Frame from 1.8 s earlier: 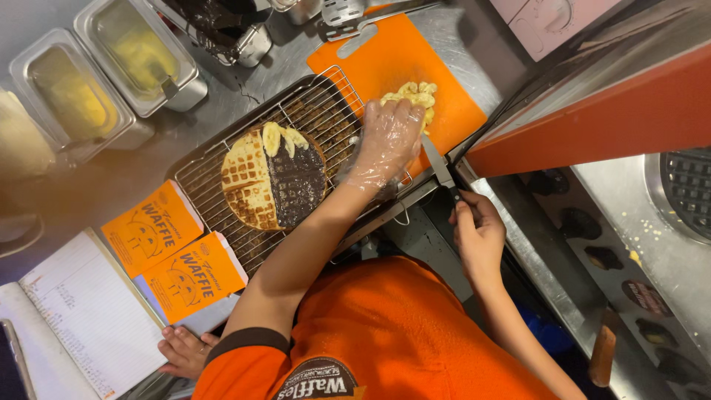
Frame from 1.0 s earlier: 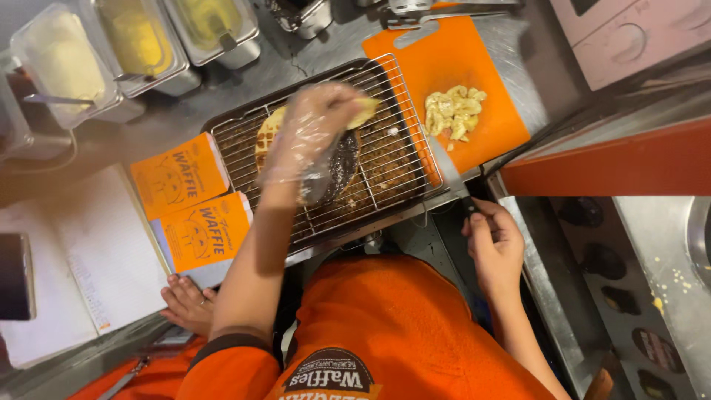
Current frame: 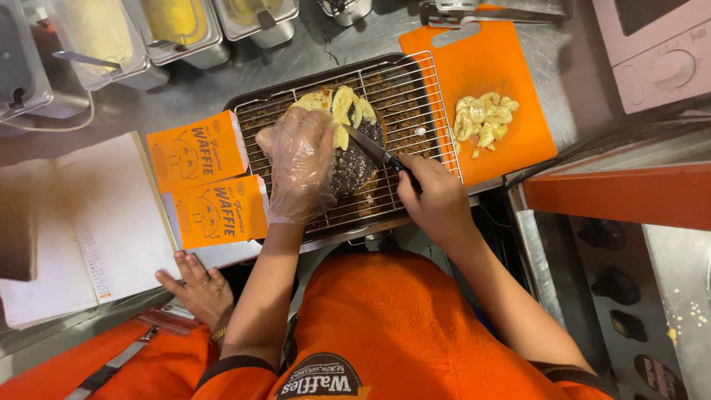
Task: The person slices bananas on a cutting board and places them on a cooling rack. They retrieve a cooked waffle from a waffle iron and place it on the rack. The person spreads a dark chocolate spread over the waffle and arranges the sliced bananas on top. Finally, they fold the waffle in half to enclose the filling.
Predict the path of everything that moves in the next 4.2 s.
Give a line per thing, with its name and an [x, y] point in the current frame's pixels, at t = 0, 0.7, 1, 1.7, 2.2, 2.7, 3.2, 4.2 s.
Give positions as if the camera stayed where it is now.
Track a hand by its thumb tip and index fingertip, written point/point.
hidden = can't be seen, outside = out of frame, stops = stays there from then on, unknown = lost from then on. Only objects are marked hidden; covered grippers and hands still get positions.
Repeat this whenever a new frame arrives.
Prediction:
black-handled knife: [387, 158] [485, 170] [501, 181] [422, 188] [407, 171] [410, 170] [410, 177] [492, 167]
bunch of banana slices: hidden [483, 111] [486, 108] [358, 133] [361, 133] [358, 143] [362, 146] [365, 141]
left hand: [333, 131]/[328, 125] [472, 133]/[474, 110] [475, 114]/[479, 111] [357, 135]/[346, 135] [353, 131]/[358, 129] [353, 158]/[363, 155] [354, 137]/[355, 126] [468, 108]/[481, 92]
right hand: [403, 173]/[402, 157] [495, 192]/[494, 180] [509, 201]/[509, 187] [443, 205]/[439, 190] [423, 190]/[424, 172] [427, 190]/[428, 171] [426, 193]/[426, 176] [499, 189]/[497, 181]

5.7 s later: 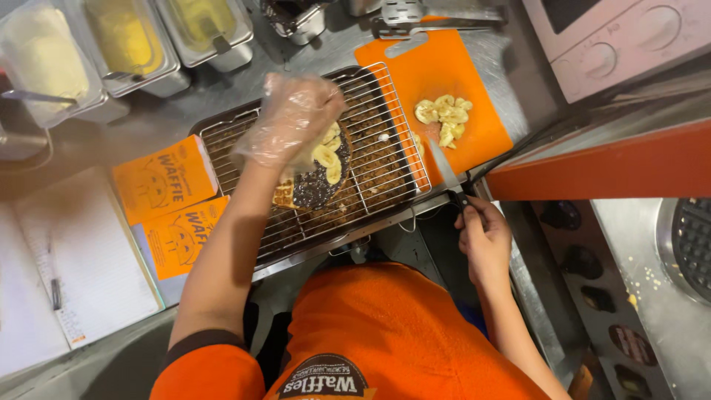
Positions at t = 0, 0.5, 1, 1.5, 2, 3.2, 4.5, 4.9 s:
black-handled knife: [454, 187] [455, 162] [463, 188] [393, 183] [398, 189] [478, 185] [354, 202] [346, 209]
bunch of banana slices: [427, 112] [437, 110] [375, 108] [348, 140] [348, 148] stops
bunch of banana slices: hidden hidden hidden hidden [441, 108] [457, 112] [298, 172] [300, 181]
left hand: [337, 104]/[336, 110] [428, 113]/[432, 107] [382, 110]/[363, 128] [348, 146]/[335, 132] [330, 169]/[325, 168] [454, 123]/[459, 112] [280, 174]/[287, 174] [294, 184]/[291, 188]
right hand: [469, 208]/[464, 198] [467, 182]/[461, 174] [477, 215]/[471, 200] [408, 197]/[406, 185] [416, 205]/[412, 191] [487, 207]/[485, 194] [372, 217]/[370, 201] [365, 222]/[362, 205]

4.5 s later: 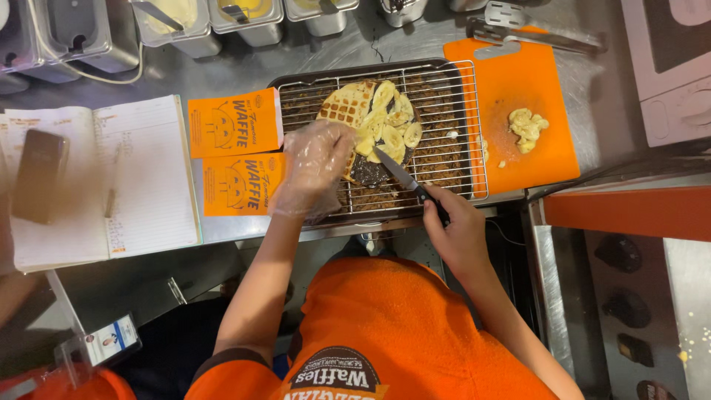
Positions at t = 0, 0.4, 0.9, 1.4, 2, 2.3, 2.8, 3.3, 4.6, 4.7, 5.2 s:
black-handled knife: [412, 184] [404, 188] [514, 204] [539, 181] [533, 163] [531, 159] [511, 164] [515, 156] [434, 213] [438, 217] [508, 197]
bunch of banana slices: [523, 128] [523, 128] [523, 128] [523, 128] [522, 120] [514, 113] [504, 118] [503, 117] [374, 165] stops
left hand: [350, 138]/[354, 140] [358, 153]/[352, 156] [373, 163]/[365, 164] [514, 112]/[511, 114] [534, 72]/[544, 64] [463, 62]/[470, 54] [427, 94]/[436, 88] [500, 115]/[532, 99] [360, 178]/[378, 165] [362, 177]/[377, 167] [374, 168]/[373, 162]
right hand: [427, 204]/[428, 188] [421, 206]/[421, 189] [522, 230]/[521, 218] [541, 203]/[537, 196] [537, 182]/[537, 172] [537, 180]/[533, 169] [516, 181]/[513, 171] [523, 177]/[520, 166] [456, 228]/[452, 212] [460, 232]/[455, 215] [517, 223]/[516, 210]

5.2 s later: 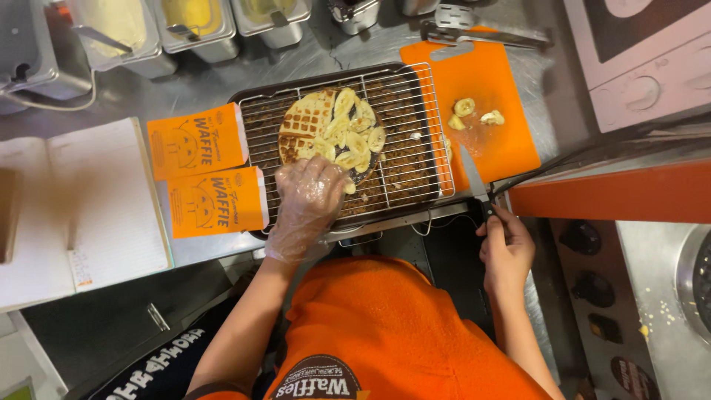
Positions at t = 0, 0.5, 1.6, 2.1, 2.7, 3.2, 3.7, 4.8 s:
black-handled knife: [480, 193] [490, 166] [564, 249] [508, 221] [454, 159] [464, 160] [483, 147] [504, 166]
bunch of banana slices: [345, 173] hidden hidden hidden [347, 156] stops
bunch of banana slices: [464, 107] [487, 105] hidden [440, 82] [358, 112] [366, 127] hidden hidden
banana slice: [457, 122] [457, 122] [457, 122] [457, 122] [457, 122] [457, 122] [457, 122] [344, 79]
left hand: [346, 176]/[343, 170] [462, 109]/[466, 110] unknown
right hand: [490, 218]/[489, 205] [499, 185]/[497, 175] [565, 278]/[559, 259] [511, 238]/[512, 224] [466, 181]/[463, 166] [479, 183]/[474, 168] [492, 165]/[486, 157] [509, 188]/[506, 178]

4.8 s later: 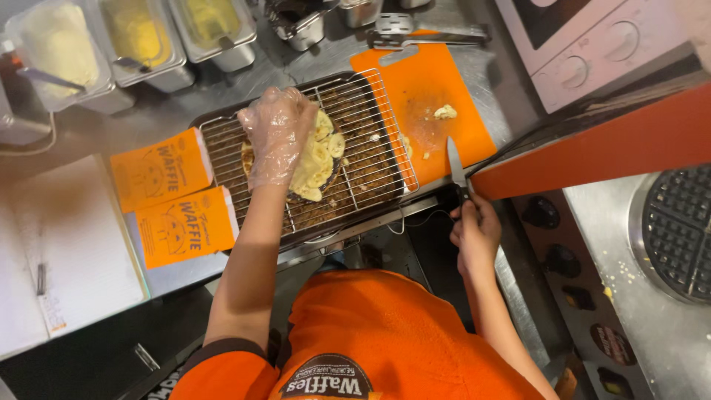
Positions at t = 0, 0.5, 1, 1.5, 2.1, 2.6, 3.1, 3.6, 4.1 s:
black-handled knife: [460, 182] [467, 160] [471, 175] [432, 198] [412, 203] [449, 191] [453, 155] [451, 182] [449, 210]
banana slice: [446, 112] [446, 112] [446, 112] [446, 112] [446, 112] [446, 112] [443, 106] [319, 108] [313, 105]
left hand: [314, 107]/[307, 106] [446, 131]/[473, 105] [461, 103]/[463, 102] [288, 181]/[288, 170] [287, 196]/[284, 195] [303, 188]/[301, 181] [432, 124]/[446, 102] [326, 108]/[331, 120] [319, 102]/[321, 106]
right hand: [467, 202]/[463, 192] [470, 177]/[467, 168] [476, 197]/[475, 184] [446, 222]/[441, 207] [426, 225]/[421, 209] [457, 216]/[455, 202] [461, 171]/[457, 163] [462, 207]/[461, 193] [462, 229]/[459, 218]

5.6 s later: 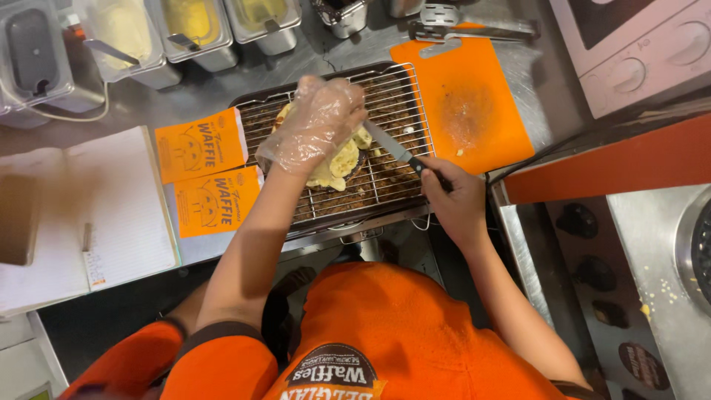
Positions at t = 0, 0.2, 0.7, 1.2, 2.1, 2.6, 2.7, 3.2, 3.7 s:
black-handled knife: [407, 157] [421, 174] [447, 174] [448, 158] [439, 154] [427, 149] stops
round waffle with chocolate spread: [320, 140] [320, 140] [320, 140] [322, 136] [348, 143] [349, 149] [345, 150] [344, 140] [342, 137]
left hand: [368, 118]/[360, 118] [345, 135]/[344, 137] [291, 125]/[290, 129] [287, 140]/[262, 142] [363, 175]/[358, 139] [365, 167]/[347, 120] [356, 205]/[345, 144] [353, 195]/[345, 149] [337, 198]/[359, 164]
right hand: [430, 175]/[425, 163] [443, 187]/[438, 175] [464, 191]/[462, 176] [460, 171]/[467, 157] [455, 171]/[459, 153] [459, 171]/[459, 147] [460, 172]/[462, 148] [453, 186]/[455, 162] [461, 196]/[462, 172]

